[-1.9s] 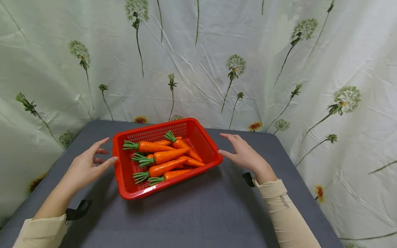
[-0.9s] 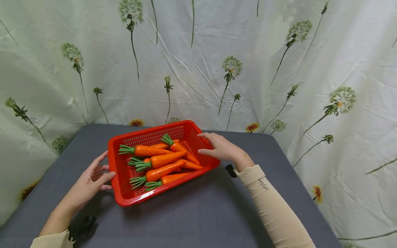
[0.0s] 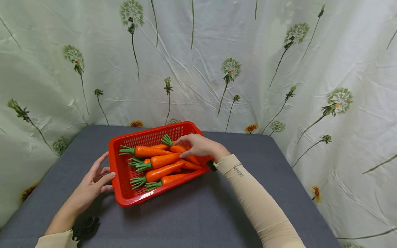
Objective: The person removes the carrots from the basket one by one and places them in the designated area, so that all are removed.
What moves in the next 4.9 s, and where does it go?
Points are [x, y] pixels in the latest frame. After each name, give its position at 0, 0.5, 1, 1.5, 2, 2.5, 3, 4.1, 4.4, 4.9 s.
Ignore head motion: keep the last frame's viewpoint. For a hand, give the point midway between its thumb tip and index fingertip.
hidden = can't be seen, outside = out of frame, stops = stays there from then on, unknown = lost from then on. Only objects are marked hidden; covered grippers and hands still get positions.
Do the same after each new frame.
orange toy carrot with green top: [163, 161] [163, 161] [163, 161] [162, 161] [162, 161] [163, 160] [168, 150] [198, 128] [208, 127] [220, 131]
right hand: [175, 152] [165, 158] [163, 160] [162, 161] [162, 161] [163, 160] [168, 151] [197, 131] [207, 129] [219, 133]

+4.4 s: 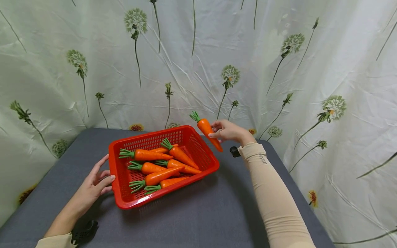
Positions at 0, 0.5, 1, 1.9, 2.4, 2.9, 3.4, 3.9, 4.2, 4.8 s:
orange toy carrot with green top: [208, 131] [220, 135] [225, 140] [228, 152] [227, 155] [226, 157] [225, 158] [225, 158] [222, 159] [222, 159]
right hand: [207, 133] [218, 137] [223, 143] [226, 155] [225, 158] [223, 161] [223, 161] [224, 160] [224, 159] [225, 155]

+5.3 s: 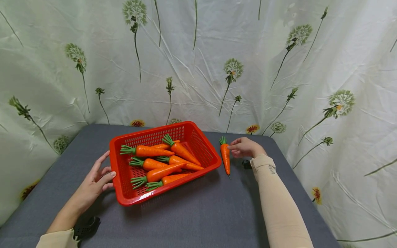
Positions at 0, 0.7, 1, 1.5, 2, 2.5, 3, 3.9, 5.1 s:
right hand: [228, 147] [227, 141] [228, 139] [223, 135] [211, 134] [197, 137] [187, 138] [170, 143] [155, 145]

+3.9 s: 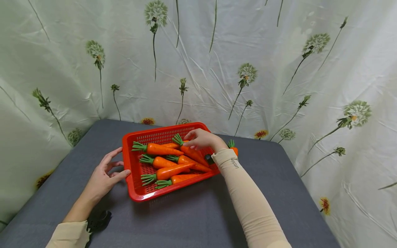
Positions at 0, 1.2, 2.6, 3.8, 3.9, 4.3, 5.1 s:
orange toy carrot with green top: [159, 149] [159, 149] [159, 150] [161, 149] [161, 149] [164, 148] [175, 144]
right hand: [182, 143] [167, 144] [160, 152] [163, 153] [163, 153] [166, 150] [176, 148]

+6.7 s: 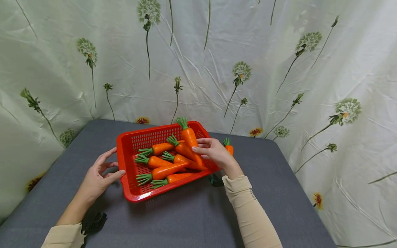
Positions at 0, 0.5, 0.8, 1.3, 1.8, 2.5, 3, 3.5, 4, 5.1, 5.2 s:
orange toy carrot with green top: [191, 141] [198, 141] [203, 141] [213, 140] [222, 141] [229, 141] [237, 142] [243, 144] [242, 152] [240, 157] [239, 157]
right hand: [191, 146] [198, 145] [203, 144] [212, 143] [220, 143] [228, 143] [235, 144] [242, 146] [241, 154] [239, 160] [238, 160]

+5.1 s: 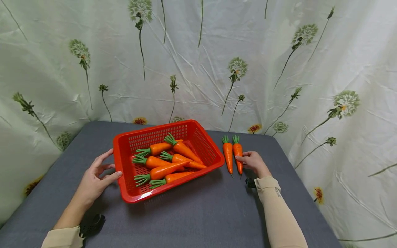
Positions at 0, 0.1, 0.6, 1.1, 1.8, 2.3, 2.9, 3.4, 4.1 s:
right hand: [237, 157] [237, 157] [237, 159] [237, 158] [237, 158] [238, 157] [240, 154] [240, 144] [225, 131]

